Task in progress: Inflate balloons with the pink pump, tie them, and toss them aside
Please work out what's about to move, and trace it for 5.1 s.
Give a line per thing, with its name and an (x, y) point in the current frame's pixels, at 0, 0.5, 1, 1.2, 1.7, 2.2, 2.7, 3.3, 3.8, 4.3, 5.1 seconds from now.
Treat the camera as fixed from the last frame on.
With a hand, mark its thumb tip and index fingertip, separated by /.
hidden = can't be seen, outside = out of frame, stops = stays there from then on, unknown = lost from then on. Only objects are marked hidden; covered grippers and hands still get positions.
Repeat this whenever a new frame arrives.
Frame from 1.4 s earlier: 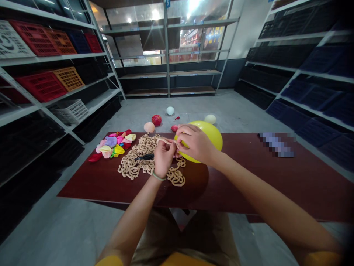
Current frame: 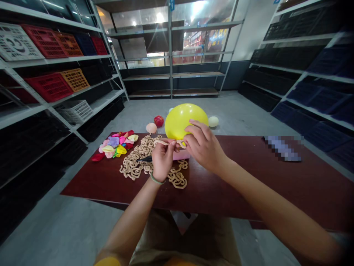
yellow balloon: (186, 125) (183, 126) (190, 129) (187, 132) (184, 131) (183, 126) (175, 134) stops
red balloon: (98, 157) (98, 157) (98, 157) (98, 157) (98, 157) (98, 157) (98, 157) (98, 157) (98, 157) (120, 155) (159, 151)
beige stretchy tie band: (168, 143) (170, 144) (171, 144) (170, 143) (171, 143) (175, 142) hidden hidden hidden hidden hidden
left hand: (174, 142)/(174, 143) (178, 143)/(176, 145) (176, 143)/(176, 145) (175, 143)/(175, 145) (176, 142)/(175, 145) (181, 143)/(180, 145) (188, 130)/(183, 124) (154, 139)/(157, 139) (111, 152)/(114, 151) (104, 161)/(106, 159) unknown
right hand: (187, 141)/(183, 142) (193, 142)/(186, 142) (188, 143)/(185, 143) (190, 143)/(185, 144) (195, 143)/(189, 142) (192, 144)/(191, 132) (202, 129)/(200, 117) (179, 149)/(176, 145) (164, 156)/(161, 152) (141, 164)/(137, 162) (170, 152)/(166, 146)

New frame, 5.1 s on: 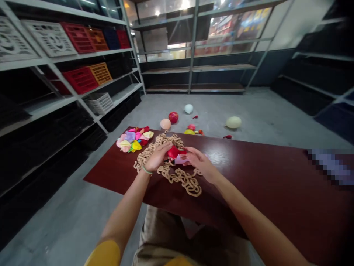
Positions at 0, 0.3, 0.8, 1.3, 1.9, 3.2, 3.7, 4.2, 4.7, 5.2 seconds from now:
red balloon: (174, 153) (193, 150) (201, 156) (172, 138) (145, 134) (162, 138) (141, 130) (137, 119) (131, 114) (150, 120)
pink hand pump with black nozzle: (180, 160) (180, 160) (180, 160) (184, 159) (197, 151) (192, 156) (192, 157) (193, 158) (189, 159) (192, 158)
right hand: (186, 156)/(182, 148) (204, 151)/(204, 151) (202, 157)/(199, 157) (195, 161)/(192, 151) (205, 161)/(203, 149) (199, 166)/(193, 152) (197, 165)/(197, 153) (200, 166)/(199, 153) (196, 168)/(196, 156) (197, 168)/(198, 157)

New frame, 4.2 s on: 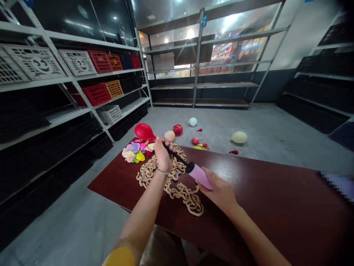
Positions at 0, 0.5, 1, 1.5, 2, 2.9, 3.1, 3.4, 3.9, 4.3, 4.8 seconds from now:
red balloon: (144, 132) (138, 127) (156, 133) (164, 135) (149, 129) (167, 127) (142, 120) (157, 120) (140, 104) (160, 123) (163, 125)
left hand: (161, 136)/(164, 142) (154, 134)/(156, 140) (169, 140)/(170, 145) (177, 146)/(179, 153) (166, 138)/(167, 142) (179, 143)/(180, 149) (162, 132)/(163, 137) (176, 135)/(177, 141) (161, 122)/(162, 127) (172, 138)/(173, 143) (175, 141)/(177, 147)

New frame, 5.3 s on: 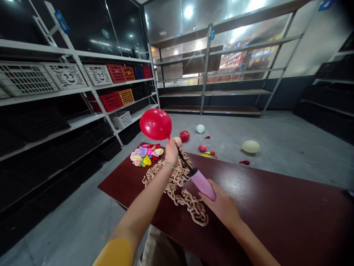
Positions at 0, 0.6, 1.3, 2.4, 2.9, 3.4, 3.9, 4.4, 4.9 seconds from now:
red balloon: (155, 124) (147, 129) (144, 131) (167, 119) (159, 131) (152, 142) (159, 132) (137, 135) (137, 143)
pink hand pump with black nozzle: (200, 180) (199, 182) (197, 182) (198, 181) (195, 182) (201, 182) (200, 181) (201, 175) (189, 174)
left hand: (175, 138)/(177, 144) (169, 139)/(171, 142) (167, 138)/(169, 142) (171, 140)/(172, 144) (178, 149)/(179, 155) (181, 151)/(183, 156) (176, 149)/(179, 154) (162, 150)/(164, 153) (162, 151)/(165, 158)
right hand: (203, 192)/(206, 180) (203, 193)/(205, 180) (202, 193)/(204, 181) (201, 193)/(203, 180) (201, 194)/(203, 181) (204, 193)/(206, 180) (204, 193)/(206, 180) (209, 186)/(213, 174) (204, 184)/(201, 172)

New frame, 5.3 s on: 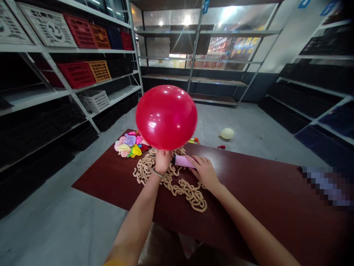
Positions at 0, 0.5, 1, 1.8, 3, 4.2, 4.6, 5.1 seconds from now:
red balloon: (166, 117) (209, 132) (219, 146) (233, 146) (211, 142) (214, 141) (210, 141) (207, 141)
pink hand pump with black nozzle: (183, 161) (196, 164) stops
beige stretchy tie band: hidden hidden hidden hidden (203, 182) (188, 149) (191, 149) (194, 151)
left hand: (169, 147)/(171, 157) (186, 156)/(185, 160) (199, 171)/(195, 173) (204, 162)/(203, 171) (189, 153)/(189, 155) stops
right hand: (191, 167)/(187, 156) (217, 164)/(224, 156) (206, 169)/(199, 160) (215, 164)/(212, 152) (209, 181)/(208, 182) (192, 144)/(194, 149) (196, 148)/(195, 148) (195, 162)/(195, 155)

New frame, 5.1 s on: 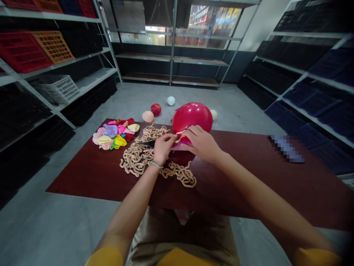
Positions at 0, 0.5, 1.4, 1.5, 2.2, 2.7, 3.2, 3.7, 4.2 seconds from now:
red balloon: (192, 121) (193, 121) (184, 121) (184, 121) (186, 120) (187, 120) (193, 124) (200, 126) (190, 123)
beige stretchy tie band: (180, 133) (180, 136) (188, 135) (189, 135) (187, 138) (184, 138) (178, 140) (178, 137) (179, 136)
left hand: (178, 135)/(178, 138) (178, 135)/(177, 138) (180, 138)/(180, 134) (180, 140)/(184, 134) (181, 144)/(185, 145) (188, 147)/(189, 148) (181, 138)/(183, 148) (180, 134)/(183, 142) (179, 135)/(178, 136)
right hand: (182, 144)/(182, 137) (185, 144)/(182, 140) (198, 137)/(200, 141) (197, 135)/(199, 140) (191, 134)/(191, 142) (185, 135)/(194, 143) (183, 132)/(187, 142) (191, 131)/(189, 135) (190, 136)/(189, 136)

